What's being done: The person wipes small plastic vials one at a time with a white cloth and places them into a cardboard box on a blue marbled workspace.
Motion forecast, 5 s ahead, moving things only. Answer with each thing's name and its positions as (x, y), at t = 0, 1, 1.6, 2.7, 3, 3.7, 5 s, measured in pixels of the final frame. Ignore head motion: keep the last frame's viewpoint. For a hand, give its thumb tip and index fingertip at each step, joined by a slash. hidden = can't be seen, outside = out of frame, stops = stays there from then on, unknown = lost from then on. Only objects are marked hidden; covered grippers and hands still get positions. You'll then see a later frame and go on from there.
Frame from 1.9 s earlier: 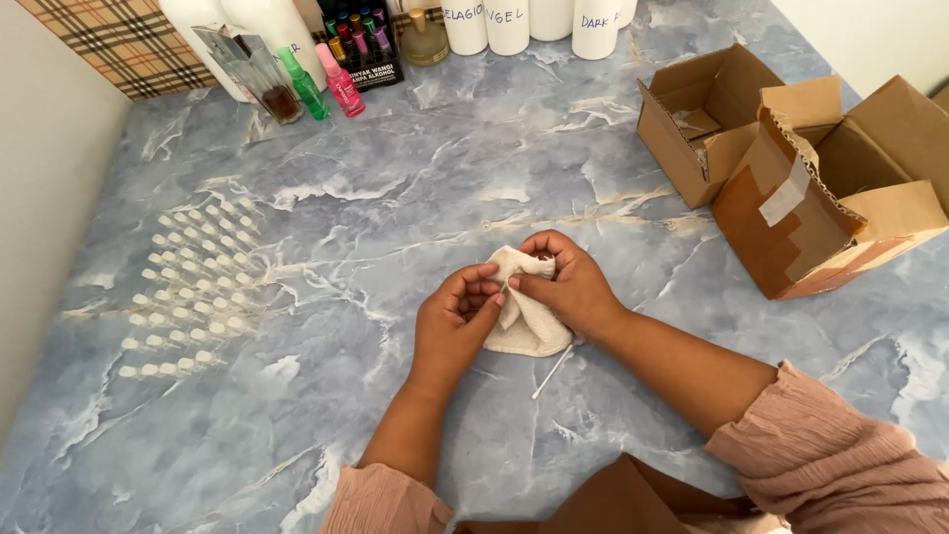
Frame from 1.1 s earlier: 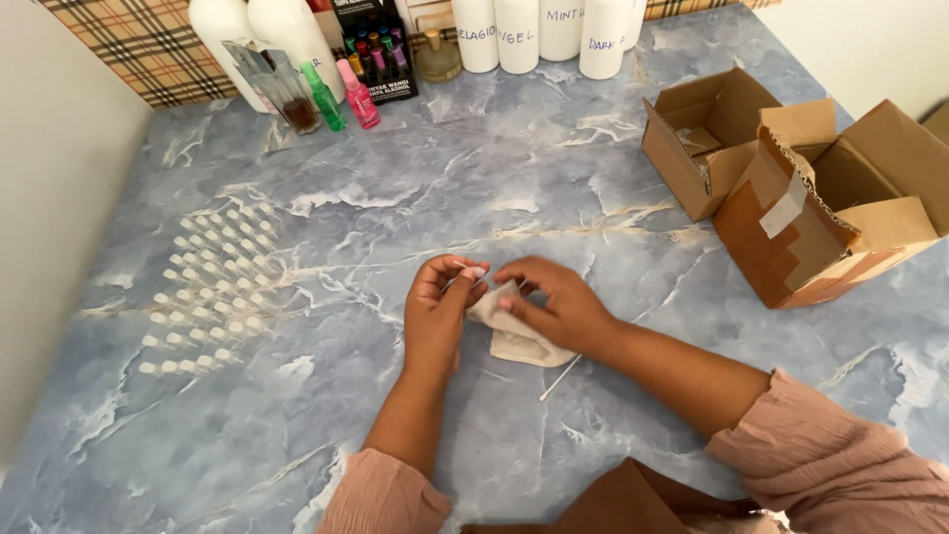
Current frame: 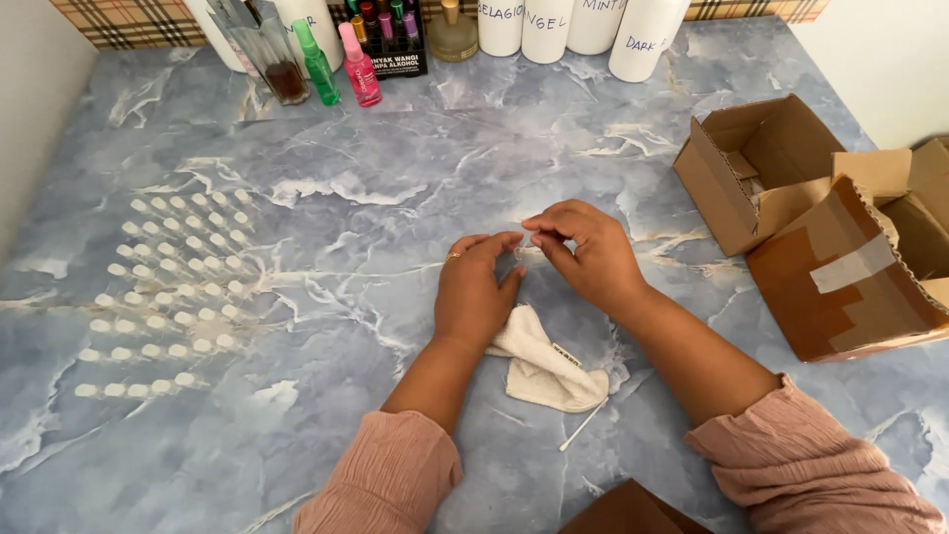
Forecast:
small clear vial with white cap: (526, 240) (519, 253) (560, 228) (553, 228) (562, 225) (437, 259) (228, 363)
left hand: (518, 274)/(517, 240) (517, 271)/(518, 249) (558, 261)/(551, 213) (554, 255)/(533, 232) (552, 249)/(545, 230) (429, 285)/(419, 266) (247, 425)/(206, 383)
right hand: (534, 237)/(527, 224) (528, 251)/(524, 254) (553, 251)/(563, 201) (571, 238)/(573, 208) (577, 227)/(578, 204) (434, 274)/(435, 248) (249, 366)/(241, 348)

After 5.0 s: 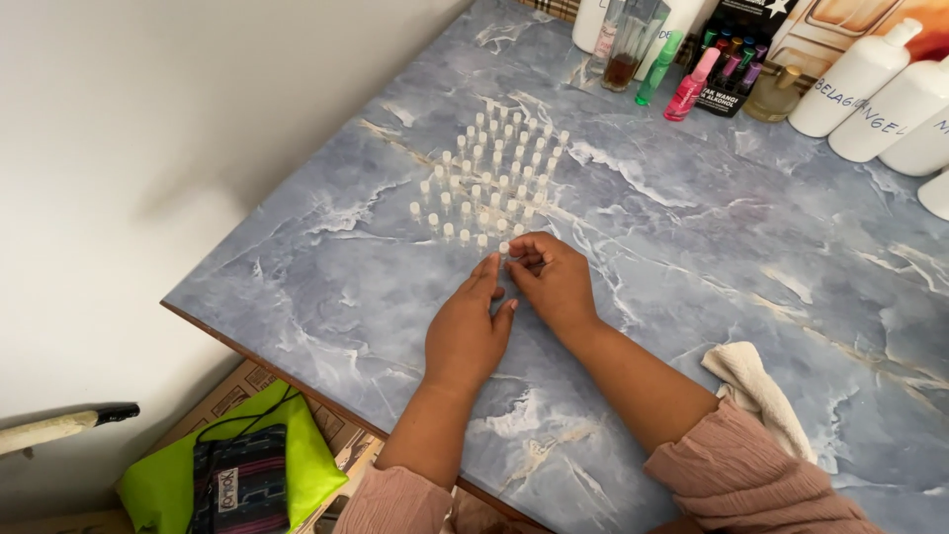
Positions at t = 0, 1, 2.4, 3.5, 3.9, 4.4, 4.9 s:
left hand: (512, 305)/(494, 258) (585, 318)/(587, 306) (854, 361)/(885, 336) outside outside outside outside
right hand: (507, 265)/(511, 249) (620, 278)/(619, 262) (822, 361)/(819, 349) (922, 400)/(923, 379) outside outside outside

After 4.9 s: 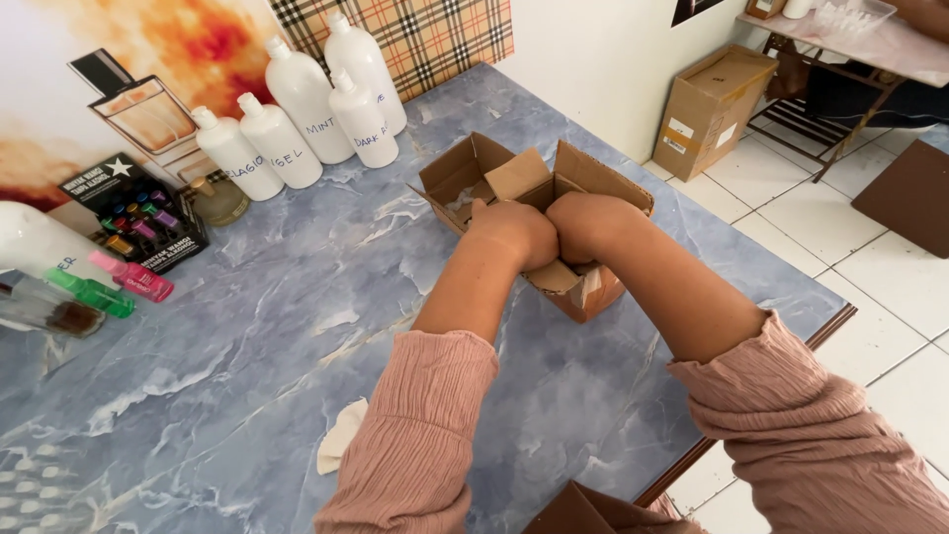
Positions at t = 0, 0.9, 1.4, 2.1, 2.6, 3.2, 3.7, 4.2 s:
white cloth: (341, 438) (341, 438) (341, 438) (341, 438) (341, 438) (341, 438) (377, 454) (386, 345)
small clear vial: hidden hidden (528, 171) (482, 191) (353, 350) (340, 364) (323, 357) (300, 353)
left hand: (544, 244)/(534, 252) (551, 213)/(540, 225) (520, 183)/(526, 156) (480, 195)/(467, 156) (349, 351)/(344, 328) (350, 366)/(337, 340) (330, 364)/(316, 342) (310, 358)/(289, 340)
right hand: (576, 250)/(579, 258) (560, 225)/(548, 218) (539, 186)/(538, 165) (488, 219)/(496, 190) (377, 374)/(353, 348) (375, 393)/(350, 358) (374, 450)/(385, 427) (396, 320)/(396, 329)

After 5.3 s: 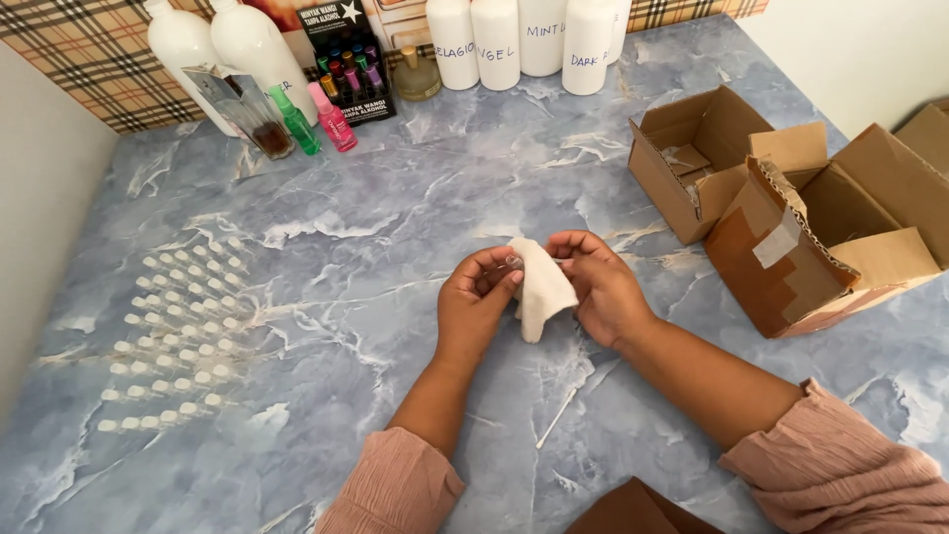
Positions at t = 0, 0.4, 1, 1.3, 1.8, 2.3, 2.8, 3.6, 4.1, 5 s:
white cloth: (541, 286) (544, 284) (555, 278) (559, 274) (556, 281) (557, 284) (547, 289) (543, 283) (549, 280) (550, 278)
small clear vial: (509, 263) (515, 267) (521, 272) (532, 274) (539, 278) (541, 280) (530, 272) (524, 269) (533, 277) (531, 277)
left hand: (521, 274)/(510, 252) (531, 279)/(520, 256) (542, 279)/(528, 258) (545, 281)/(530, 264) (552, 284)/(539, 272) (552, 287)/(541, 271) (539, 278)/(523, 272) (533, 269)/(521, 268) (539, 282)/(537, 269) (535, 282)/(533, 268)
right hand: (562, 264)/(555, 242) (549, 268)/(544, 267) (538, 283)/(529, 262) (538, 282)/(529, 266) (541, 276)/(530, 269) (543, 267)/(532, 269) (543, 273)/(533, 278) (539, 268)/(529, 264) (547, 271)/(535, 257) (543, 275)/(537, 257)

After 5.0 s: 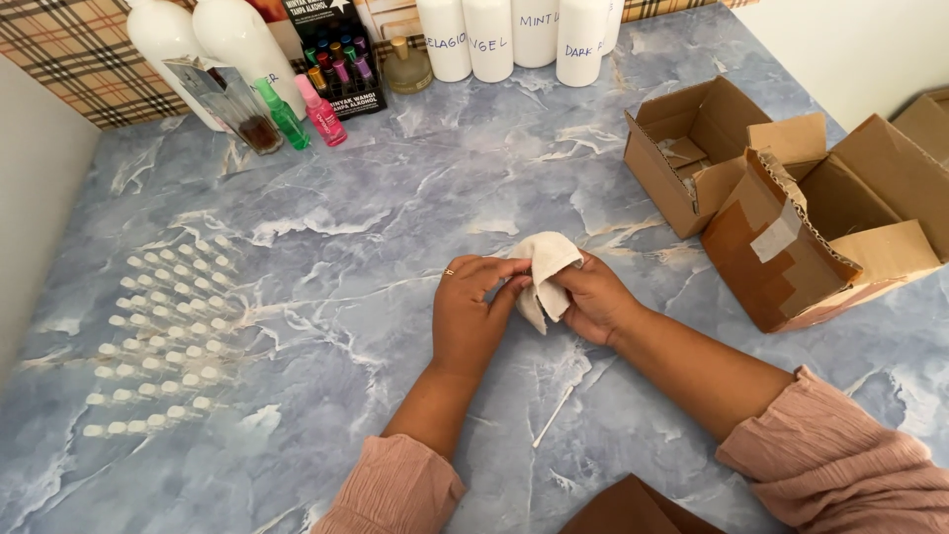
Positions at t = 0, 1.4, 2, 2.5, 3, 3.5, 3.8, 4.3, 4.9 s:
left hand: (531, 278)/(528, 264) (531, 276)/(525, 264) (517, 265)/(511, 258) (512, 263)/(516, 249) (515, 266)/(507, 254) (529, 275)/(525, 264) (520, 268)/(513, 262) (520, 270)/(518, 260) (534, 277)/(526, 263)

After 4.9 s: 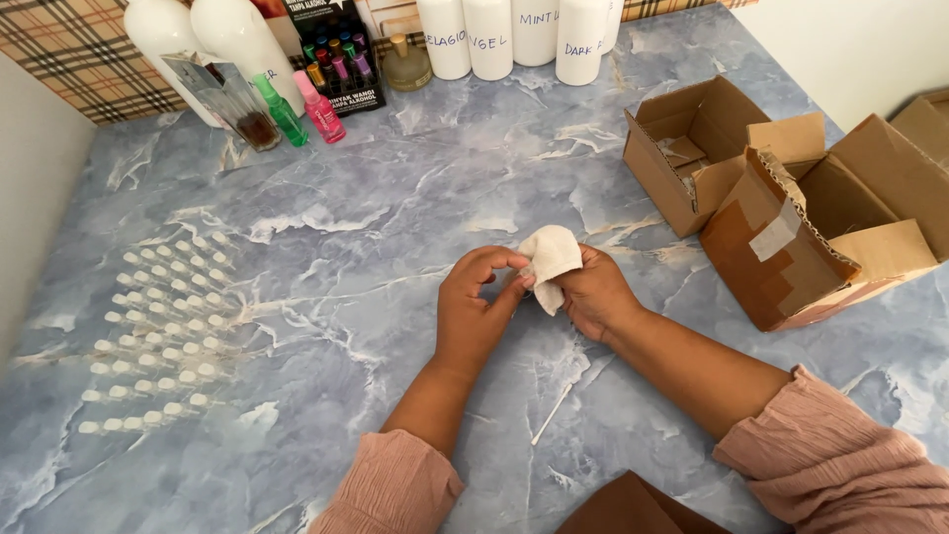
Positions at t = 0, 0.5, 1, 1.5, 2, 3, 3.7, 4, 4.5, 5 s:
white cloth: (550, 263) (524, 284) (505, 343) stops
small clear vial: (525, 271) (479, 248) (501, 268) (492, 265) (493, 265) (492, 278) stops
white cotton swab: (552, 415) (552, 415) (552, 415) (541, 415) (531, 256) (511, 271) (510, 278) (521, 266) (517, 270) (514, 272)
left hand: (534, 276)/(526, 262) (481, 255)/(480, 237) (504, 277)/(506, 256) (503, 275)/(503, 253) (506, 277)/(507, 255) stops
right hand: (534, 268)/(537, 252) (522, 297)/(518, 267) (515, 348)/(498, 327) (557, 405)/(563, 398) (560, 260)/(563, 254) (543, 269)/(544, 270) (543, 273)/(538, 270) (550, 266)/(545, 264) (544, 272)/(541, 269) (541, 270)/(536, 267)

